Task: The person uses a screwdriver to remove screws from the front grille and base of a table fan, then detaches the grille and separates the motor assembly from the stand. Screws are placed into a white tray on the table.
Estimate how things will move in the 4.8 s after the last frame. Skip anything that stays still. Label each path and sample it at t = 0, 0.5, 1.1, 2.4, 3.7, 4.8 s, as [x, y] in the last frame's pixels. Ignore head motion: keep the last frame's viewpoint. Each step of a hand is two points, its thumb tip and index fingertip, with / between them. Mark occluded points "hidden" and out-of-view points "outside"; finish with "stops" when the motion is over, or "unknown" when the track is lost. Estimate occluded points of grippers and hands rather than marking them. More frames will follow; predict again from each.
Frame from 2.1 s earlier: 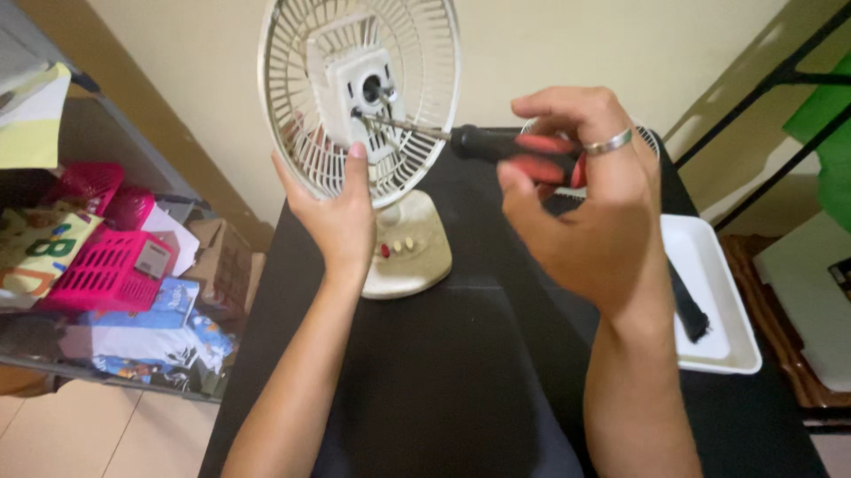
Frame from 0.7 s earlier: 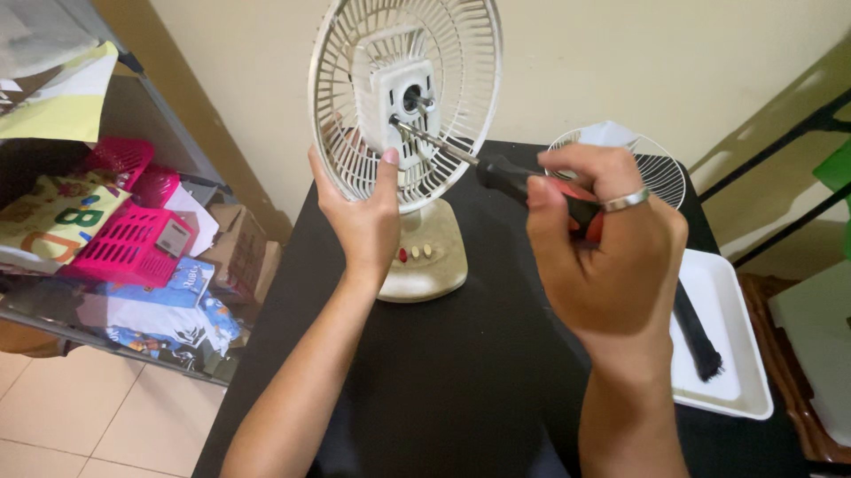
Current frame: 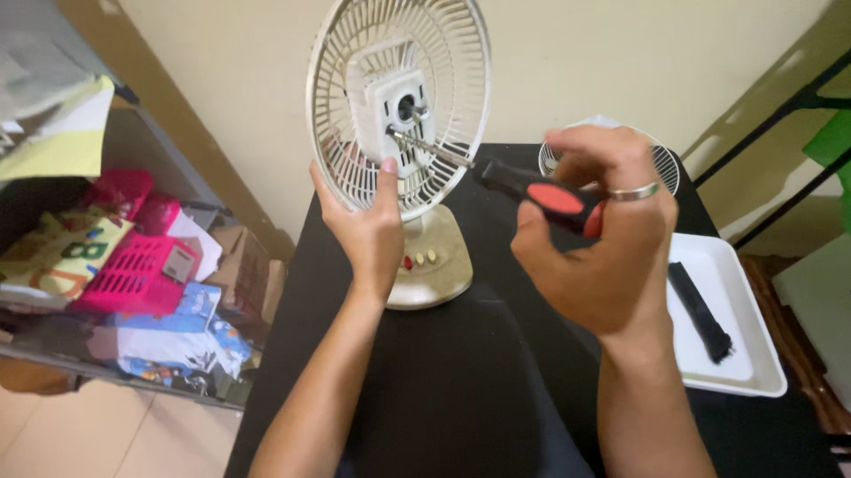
left hand: [387, 161]/[342, 132] [389, 167]/[335, 130] [362, 172]/[335, 127] [367, 166]/[336, 126] stops
right hand: [528, 191]/[561, 143] [510, 195]/[549, 150] [523, 207]/[550, 155] [526, 195]/[556, 140] [509, 187]/[560, 135] [532, 198]/[566, 137]

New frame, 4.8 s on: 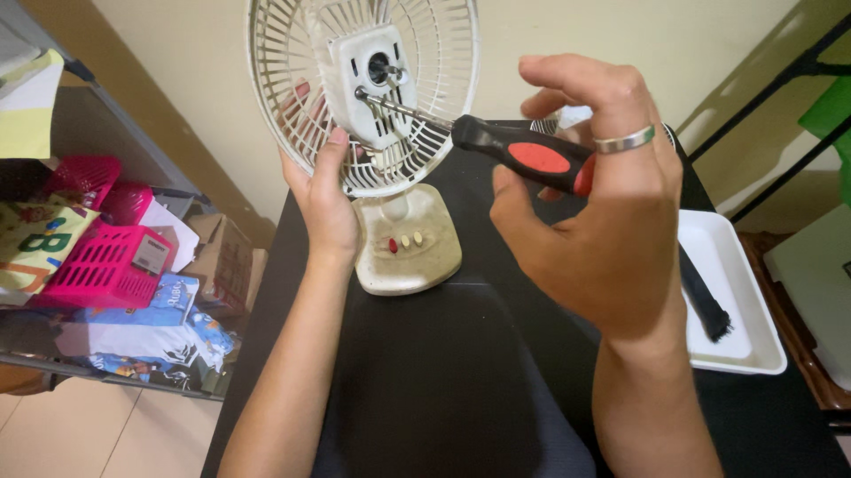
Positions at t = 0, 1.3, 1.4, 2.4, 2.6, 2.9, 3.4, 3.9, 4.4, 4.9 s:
red and black screwdriver: [487, 137] [480, 134] [480, 136] [505, 117] [571, 126] [564, 135] [436, 146] [368, 113] [353, 106] [348, 105]
white table fan: [379, 126] [377, 127] [377, 127] [378, 128] [378, 128] [378, 128] [369, 126] [349, 141] [360, 141] [363, 139]
left hand: [336, 136]/[302, 93] [340, 135]/[328, 106] [340, 134]/[328, 106] [338, 135]/[325, 107] [338, 134]/[325, 106] [339, 134]/[325, 106] [314, 141]/[304, 101] [311, 139]/[289, 88] [315, 137]/[296, 88] [315, 137]/[296, 88]
right hand: [509, 158]/[545, 81] [493, 148]/[545, 72] [505, 146]/[544, 76] [515, 134]/[572, 98] [554, 113]/[604, 86] [544, 108]/[563, 81] [390, 144]/[398, 120] [351, 120]/[354, 96] [346, 113]/[371, 77] [361, 113]/[374, 82]

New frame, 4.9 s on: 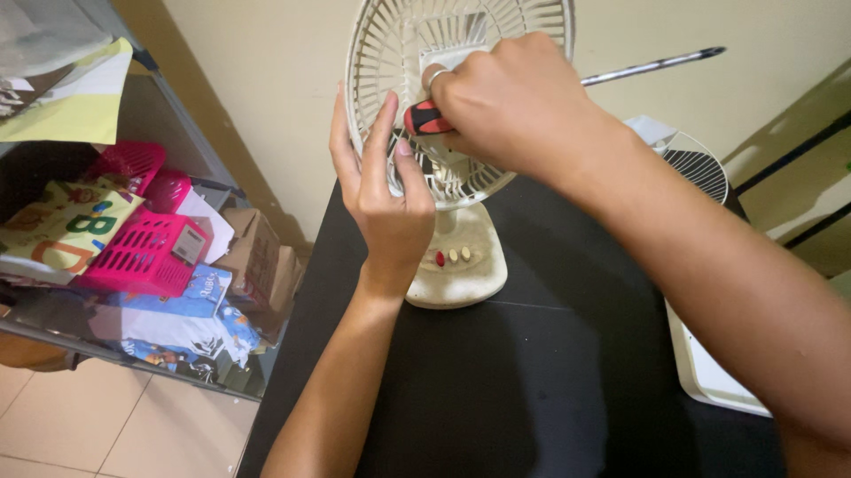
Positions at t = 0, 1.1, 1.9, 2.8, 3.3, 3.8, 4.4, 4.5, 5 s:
red and black screwdriver: [432, 117] [711, 136] [591, 167] [578, 187] [572, 185] [595, 187] [617, 182] [621, 184] [640, 168]
white table fan: [447, 153] [457, 137] [457, 141] [458, 144] [452, 142] [451, 143] [459, 143] stops
small metal screw: [438, 107] [438, 107] [439, 112] [440, 110] [437, 109] [443, 111] [448, 117] [448, 119] [454, 122]
left hand: [397, 146]/[391, 97] [414, 144]/[408, 107] [424, 144]/[412, 108] [424, 145]/[412, 114] [390, 141]/[377, 82] [400, 143]/[385, 99] [423, 161]/[392, 108] [427, 159]/[395, 105] [434, 169]/[395, 111]
right hand: [443, 126]/[463, 97] [795, 114]/[796, 89] [627, 166]/[684, 166] [563, 197]/[603, 164] [552, 203]/[617, 165] [596, 218]/[627, 186] [632, 222]/[653, 175] [635, 220]/[662, 165] [655, 195]/[702, 150]

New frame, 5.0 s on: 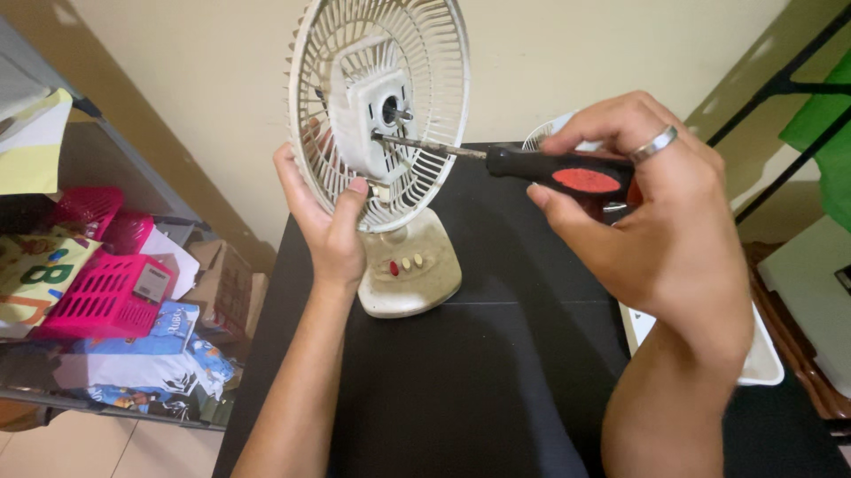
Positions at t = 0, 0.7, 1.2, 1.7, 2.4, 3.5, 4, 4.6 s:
red and black screwdriver: [516, 163] [507, 166] [496, 165] [500, 155] [592, 108] [550, 112] [557, 111] [580, 123]
small metal screw: [376, 135] [376, 138] [367, 134] [366, 133] [358, 131] [365, 134] [390, 148] [432, 172]
left hand: [359, 183]/[314, 132] [354, 177]/[313, 129] [341, 172]/[305, 124] [335, 172]/[301, 121] [313, 157]/[297, 118] [373, 152]/[364, 134] [369, 133]/[350, 125] [435, 162]/[427, 158]
right hand: [535, 186]/[560, 142] [554, 180]/[580, 140] [527, 185]/[559, 144] [538, 165]/[570, 126] [641, 138]/[693, 103] [579, 115]/[626, 92] [583, 115]/[630, 84] [597, 113]/[650, 84]

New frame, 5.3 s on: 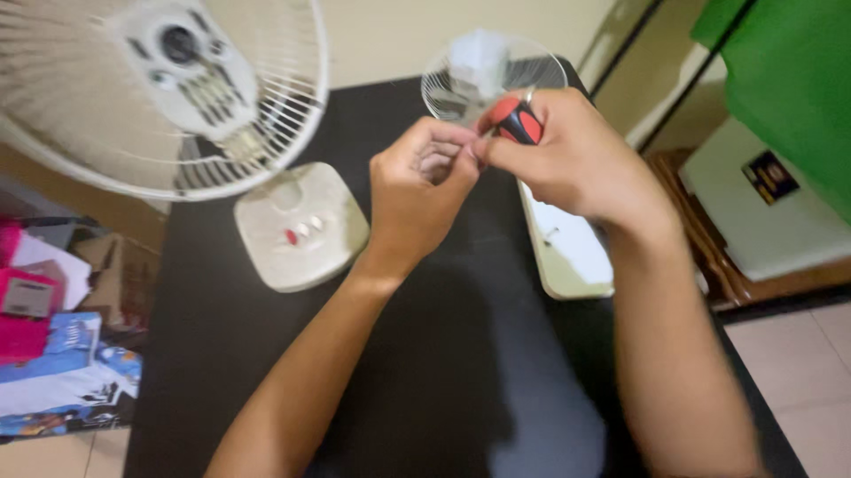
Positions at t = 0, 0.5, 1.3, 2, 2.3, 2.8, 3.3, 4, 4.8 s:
red and black screwdriver: [521, 122] [561, 213] [621, 171] [337, 74] [322, 101] [298, 102] [291, 93] [262, 71] [248, 92]
white table fan: [219, 119] [219, 119] [219, 119] [219, 119] [207, 100] [203, 112] [217, 111] stops
small metal screw: [475, 143] [506, 176] [547, 219] hidden hidden hidden hidden hidden hidden
left hand: [473, 146]/[473, 137] [543, 232]/[539, 220] [476, 180]/[482, 168] [195, 97]/[96, 27] [185, 97]/[122, 21] [185, 100]/[147, 39] [178, 91]/[166, 46] stops
right hand: [481, 147]/[482, 153] [542, 234]/[562, 223] [594, 116]/[604, 117] [368, 80]/[380, 58] [337, 100]/[356, 87] [320, 108]/[323, 84] [334, 70]/[336, 71] [298, 73]/[306, 18] [276, 100]/[286, 42]

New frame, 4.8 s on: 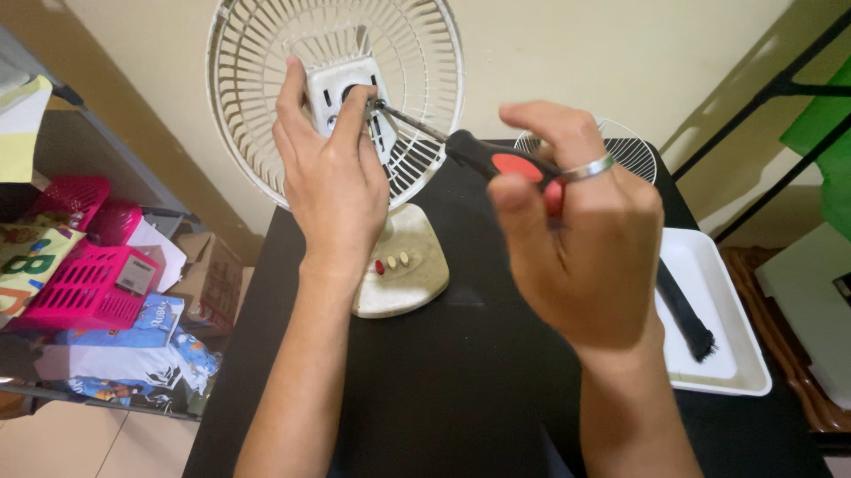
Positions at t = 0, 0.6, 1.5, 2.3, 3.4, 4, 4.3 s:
right hand: [496, 161]/[514, 120] [506, 142]/[533, 107] [496, 166]/[532, 104] [473, 184]/[532, 101] [497, 162]/[520, 121] [502, 167]/[533, 113] [492, 174]/[539, 110]

